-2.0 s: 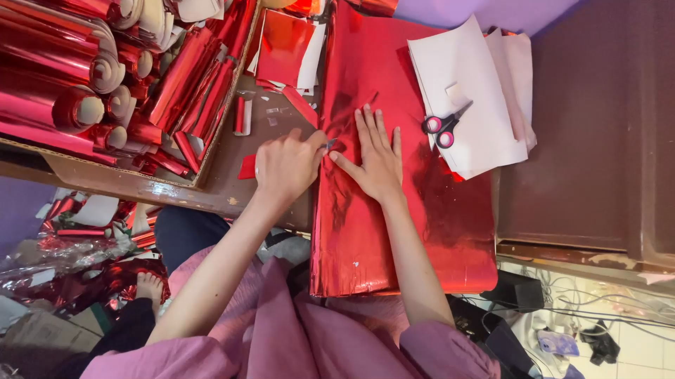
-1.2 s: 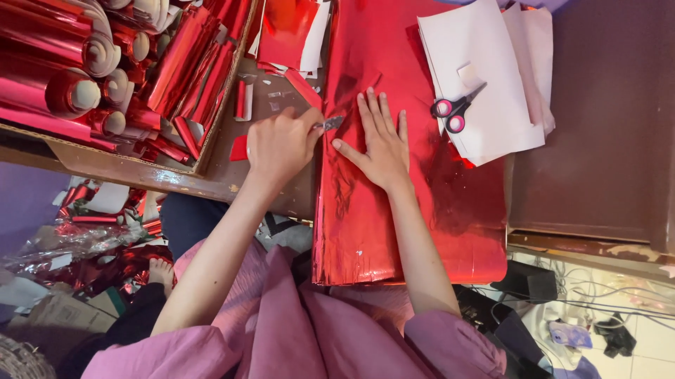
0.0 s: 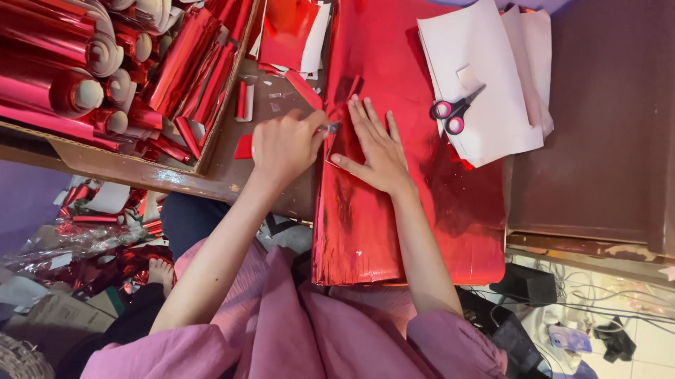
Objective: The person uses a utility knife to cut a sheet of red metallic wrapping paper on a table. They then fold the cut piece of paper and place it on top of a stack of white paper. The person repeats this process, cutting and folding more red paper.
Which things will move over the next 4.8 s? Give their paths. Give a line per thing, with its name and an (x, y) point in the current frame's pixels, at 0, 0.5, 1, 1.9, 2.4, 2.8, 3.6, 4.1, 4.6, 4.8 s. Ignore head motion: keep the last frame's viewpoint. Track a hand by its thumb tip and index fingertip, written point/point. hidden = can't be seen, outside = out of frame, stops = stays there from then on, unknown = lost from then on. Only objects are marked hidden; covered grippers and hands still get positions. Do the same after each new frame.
red utility knife: (287, 138) (289, 135) (293, 131) (293, 129) (301, 123) (303, 116) (305, 101) (304, 111) (291, 118) (297, 115)
folded red foil paper piece: (352, 124) (352, 124) (352, 124) (352, 124) (352, 124) (352, 124) (352, 124) (352, 124) (352, 124) (356, 139)
left hand: (322, 137)/(319, 129) (328, 135)/(328, 124) (328, 126)/(327, 117) (323, 125)/(321, 114) (337, 118)/(336, 108) (340, 112)/(335, 105) (338, 93)/(334, 88) (338, 97)/(333, 88) (326, 113)/(321, 103) (329, 108)/(332, 95)
right hand: (330, 160)/(348, 103) (340, 145)/(344, 107) (340, 147)/(345, 107) (339, 148)/(346, 107) (338, 149)/(347, 107) (338, 148)/(346, 106) (338, 149)/(347, 106) (336, 149)/(344, 105) (345, 143)/(342, 108) (343, 148)/(344, 109)

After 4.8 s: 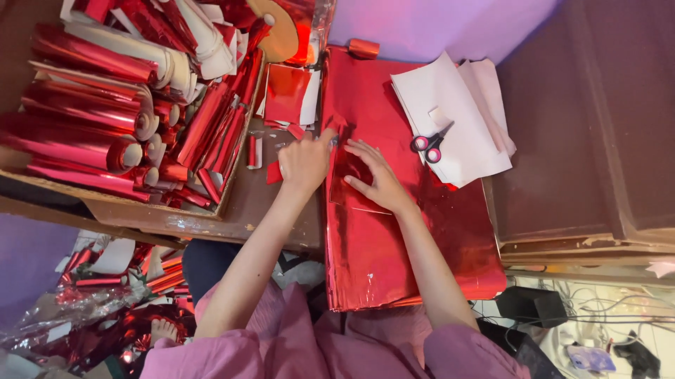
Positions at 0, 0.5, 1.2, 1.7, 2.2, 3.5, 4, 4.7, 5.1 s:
red utility knife: (303, 158) (306, 148) (273, 154) (273, 163) stops
folded red foil paper piece: (356, 171) (364, 171) (365, 172) (384, 159) (407, 161) (408, 142) (397, 132) (382, 155) (382, 151)
white-backed foil paper piece: hidden hidden hidden (358, 173) (356, 114) (374, 85) stops
left hand: (328, 150)/(329, 139) (331, 135)/(325, 128) (289, 163)/(289, 136) (339, 179)/(324, 175) (335, 122)/(342, 114) (369, 143)/(368, 110) (375, 139)/(375, 149) (361, 140)/(368, 125) (367, 143)/(353, 111)
right hand: (344, 181)/(342, 149) (344, 178)/(340, 149) (342, 209)/(353, 156) (368, 169)/(400, 126) (422, 165)/(433, 149) (427, 157)/(428, 166) (409, 154)/(410, 153) (414, 159)/(415, 136) (395, 156)/(398, 154)

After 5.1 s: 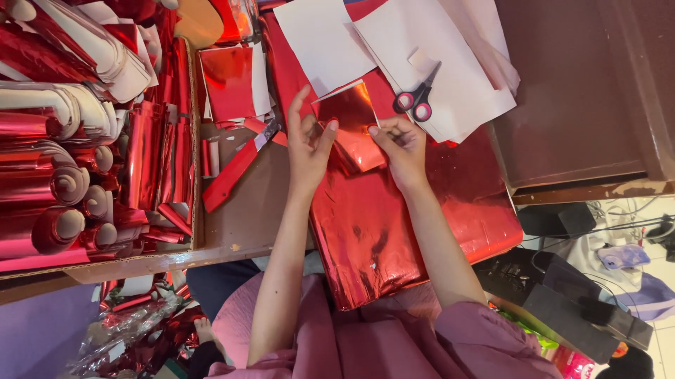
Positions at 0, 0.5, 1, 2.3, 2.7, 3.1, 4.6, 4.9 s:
red utility knife: (241, 165) (241, 165) (241, 165) (241, 165) (241, 165) (244, 162) (276, 193) (276, 182)
folded red foil paper piece: (351, 128) (349, 129) (344, 130) (335, 142) (336, 144) (338, 143) (333, 150) (334, 149)
left hand: (332, 123)/(304, 90) (330, 123)/(305, 91) (339, 125)/(312, 82) (321, 148)/(321, 145) (312, 129)/(313, 125) (261, 170)/(249, 146) (311, 173)/(311, 159) (307, 161)/(306, 148)
right hand: (369, 128)/(373, 124) (370, 127)/(372, 125) (365, 130)/(369, 137) (340, 155)/(336, 141) (336, 154)/(328, 137) (329, 149)/(319, 128) (327, 173)/(327, 146) (327, 172)/(328, 147)

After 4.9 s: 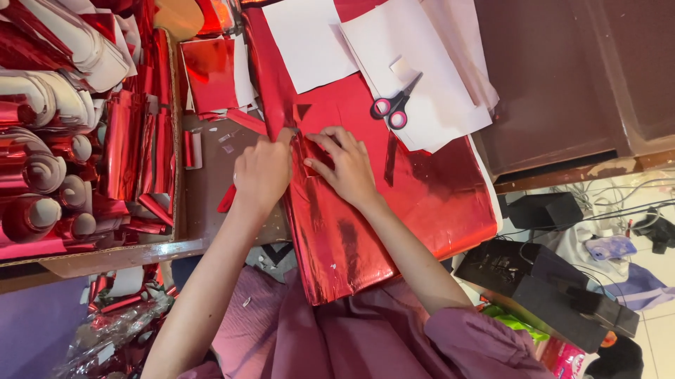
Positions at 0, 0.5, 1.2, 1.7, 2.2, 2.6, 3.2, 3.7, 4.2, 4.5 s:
red utility knife: (258, 174) (259, 151) (230, 174) (247, 213) (251, 210) (257, 207) (260, 211) (265, 220) (262, 218) (261, 215)
folded red foil paper piece: (314, 139) (316, 140) (310, 136) (313, 142) (313, 144) (320, 148) (323, 150) (320, 147) (316, 141) (315, 140)
left hand: (288, 151)/(287, 139) (288, 134)/(283, 124) (257, 164)/(251, 151) (273, 193)/(280, 179) (278, 185)/(282, 172) (293, 188)/(295, 172) (298, 187)/(284, 182) (295, 195)/(290, 187) (294, 192)/(290, 195) (296, 190)/(294, 192)
right hand: (308, 162)/(308, 137) (308, 160)/(309, 139) (309, 179)/(296, 149) (303, 171)/(298, 150) (301, 171)/(297, 151) (302, 168)/(306, 153) (301, 168)/(300, 142) (301, 171)/(295, 146) (299, 170)/(291, 139) (302, 166)/(288, 140)

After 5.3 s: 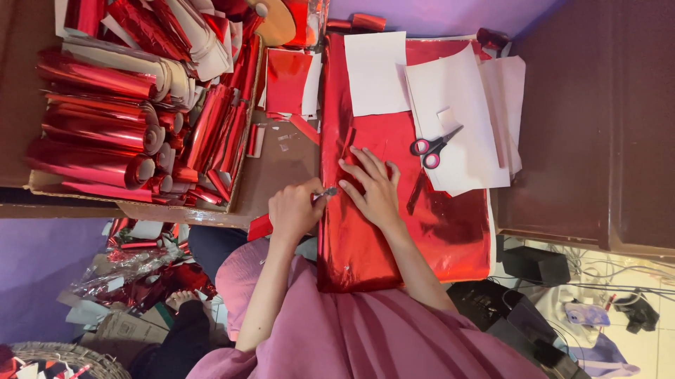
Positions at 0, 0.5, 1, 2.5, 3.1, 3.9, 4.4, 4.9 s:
red utility knife: (292, 212) (296, 212) (297, 209) (297, 200) (301, 205) (304, 199) (306, 196) (310, 192)
left hand: (325, 199)/(320, 196) (328, 198)/(325, 196) (330, 194)/(326, 191) (303, 212)/(296, 192) (313, 209)/(308, 197) (315, 202)/(310, 188) (315, 202)/(310, 187) (317, 199)/(312, 183)
right hand: (341, 182)/(340, 164) (340, 184)/(340, 165) (339, 185)/(340, 164) (337, 185)/(343, 153) (335, 186)/(343, 147) stops

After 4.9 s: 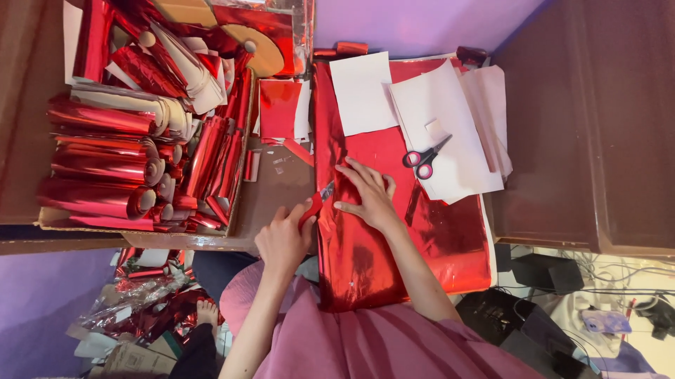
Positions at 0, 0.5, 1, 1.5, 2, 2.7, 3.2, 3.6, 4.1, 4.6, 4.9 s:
red utility knife: (307, 214) (307, 211) (307, 210) (301, 208) (295, 226) (301, 229) (310, 207) (310, 198) (315, 180) (306, 159) (280, 178)
left hand: (314, 220)/(308, 204) (315, 217)/(310, 201) (316, 215)/(310, 199) (308, 218)/(302, 204) (301, 237)/(295, 223) (308, 240)/(305, 224) (319, 209)/(316, 193) (319, 201)/(315, 184) (321, 185)/(320, 169) (310, 169)/(299, 154) (283, 191)/(273, 179)
right hand: (332, 208)/(337, 168) (333, 207)/(338, 168) (333, 206)/(342, 164) (334, 205)/(342, 164) (333, 209)/(341, 165) (346, 192)/(342, 165) (340, 194)/(341, 163) (340, 195)/(339, 164) (340, 194)/(339, 163) (343, 193)/(345, 181) (372, 182)/(371, 178)

